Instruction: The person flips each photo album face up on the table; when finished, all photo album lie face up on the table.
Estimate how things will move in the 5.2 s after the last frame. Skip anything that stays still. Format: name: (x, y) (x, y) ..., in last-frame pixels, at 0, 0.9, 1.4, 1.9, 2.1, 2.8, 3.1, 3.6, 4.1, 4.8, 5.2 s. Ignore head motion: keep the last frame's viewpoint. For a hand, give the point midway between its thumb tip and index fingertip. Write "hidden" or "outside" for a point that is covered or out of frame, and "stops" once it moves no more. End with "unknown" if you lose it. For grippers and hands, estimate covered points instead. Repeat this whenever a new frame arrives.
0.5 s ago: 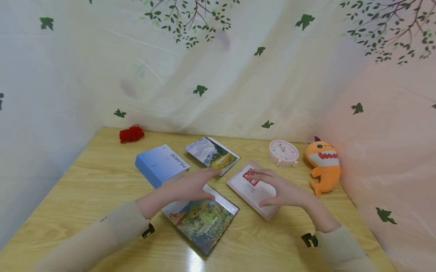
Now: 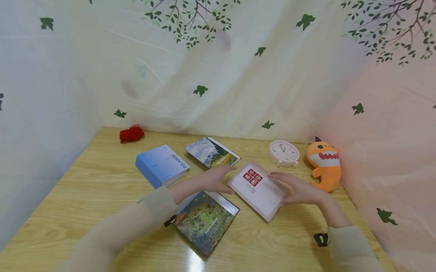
pale pink photo album with red characters: (258, 190) (260, 190) (260, 191) (261, 191) (260, 192) (260, 189) (262, 188) (263, 183) (267, 177) stops
left hand: (236, 179) (242, 180) (242, 180) (242, 181) (241, 181) (242, 170) (244, 166) (245, 156) (248, 157) (247, 161) (244, 163)
right hand: (274, 190) (277, 189) (277, 188) (276, 187) (276, 187) (275, 180) (276, 179) (275, 177) (279, 169) (278, 174) (273, 179)

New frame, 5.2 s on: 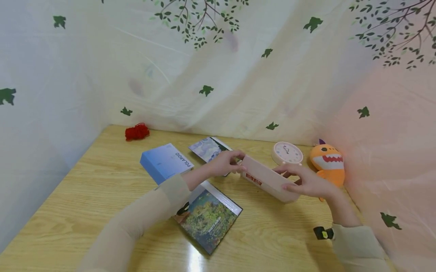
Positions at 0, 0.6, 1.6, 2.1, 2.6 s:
pale pink photo album with red characters: (270, 179) (266, 183) (260, 192) stops
left hand: (248, 163) (241, 169) (238, 175) (237, 179) (238, 183)
right hand: (278, 179) (273, 185) (263, 195) (261, 198) (261, 202)

